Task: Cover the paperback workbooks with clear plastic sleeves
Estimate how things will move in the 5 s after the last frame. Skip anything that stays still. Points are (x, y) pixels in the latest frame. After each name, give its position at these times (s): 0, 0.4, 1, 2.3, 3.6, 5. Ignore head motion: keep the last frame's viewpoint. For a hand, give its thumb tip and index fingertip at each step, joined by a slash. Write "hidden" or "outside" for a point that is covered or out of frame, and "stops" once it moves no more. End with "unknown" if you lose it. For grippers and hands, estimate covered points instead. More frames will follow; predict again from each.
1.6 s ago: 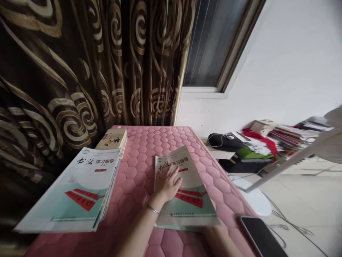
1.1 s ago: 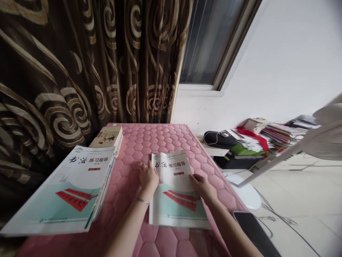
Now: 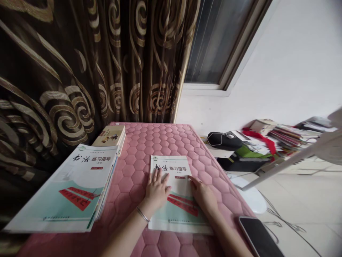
white and teal paperback workbook: (175, 191) (174, 191) (174, 191) (170, 184) (160, 183) (159, 182)
left hand: (169, 186)/(169, 174) (164, 185)/(165, 172) (162, 188)/(162, 176) unknown
right hand: (193, 182)/(189, 177) (172, 168)/(174, 160) (160, 166)/(160, 158) (190, 182)/(189, 187) (180, 180)/(181, 185) (157, 199)/(158, 185)

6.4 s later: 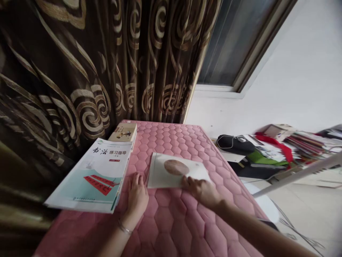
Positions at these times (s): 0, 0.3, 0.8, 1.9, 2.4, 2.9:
white and teal paperback workbook: (177, 172) (180, 178) (178, 183) (178, 185) (176, 195) (179, 203)
clear plastic sleeve: hidden hidden hidden (172, 142) (169, 151) (168, 158)
left hand: (141, 185)/(143, 175) (140, 187)/(150, 178) (148, 200)/(157, 197) (171, 206)/(172, 195) (164, 213)/(168, 206) (165, 227)/(169, 219)
right hand: (192, 182)/(183, 176) (190, 197)/(182, 192) (191, 209)/(186, 200) (189, 128)/(188, 130) (184, 140)/(184, 140) (185, 153)/(182, 148)

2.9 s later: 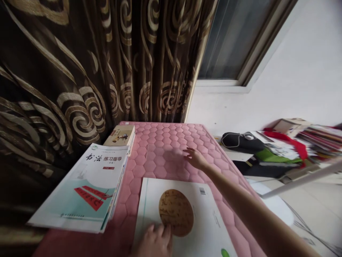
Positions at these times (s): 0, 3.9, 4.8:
white and teal paperback workbook: (181, 214) (177, 199) (176, 200)
right hand: (186, 157)/(182, 152) (205, 175)/(207, 172) (204, 175)/(202, 176)

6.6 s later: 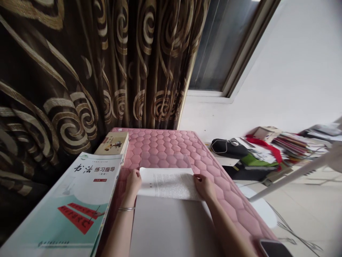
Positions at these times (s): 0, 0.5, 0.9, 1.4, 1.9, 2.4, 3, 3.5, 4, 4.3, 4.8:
white and teal paperback workbook: (168, 205) (170, 205) (170, 204) (169, 203) (170, 201) (170, 201) (173, 208) stops
clear plastic sleeve: (166, 168) (167, 168) (167, 168) (166, 167) (167, 166) (167, 166) (170, 172) (171, 178) (169, 179) (171, 178) (171, 178)
left hand: (137, 174)/(140, 173) (137, 178)/(140, 177) (136, 179)/(138, 175) (136, 180)/(138, 176) (137, 171)/(139, 179) (139, 176)/(139, 181) (139, 176)/(140, 182) (138, 182)/(138, 188) (137, 182)/(137, 187) (137, 182)/(137, 186) (137, 182)/(138, 188)
right hand: (196, 178)/(193, 177) (197, 179)/(195, 177) (196, 177)/(194, 176) (194, 175)/(191, 174) (196, 175)/(197, 179) (196, 174)/(195, 180) (200, 181)/(200, 188) (200, 185)/(202, 194) (198, 186)/(201, 195) (200, 186)/(201, 196) (200, 184)/(200, 194)

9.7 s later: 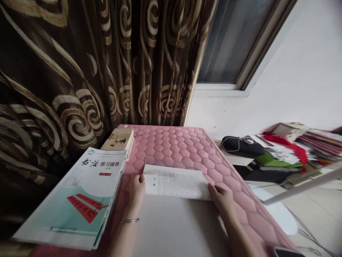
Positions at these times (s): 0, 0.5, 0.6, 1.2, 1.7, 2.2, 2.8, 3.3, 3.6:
right hand: (209, 184)/(211, 195) (208, 183)/(210, 194) (207, 182)/(208, 194) (205, 185)/(207, 195) (205, 182)/(206, 193) (206, 182)/(206, 191) (205, 179)/(206, 190) (207, 181)/(207, 192) (208, 183)/(210, 193)

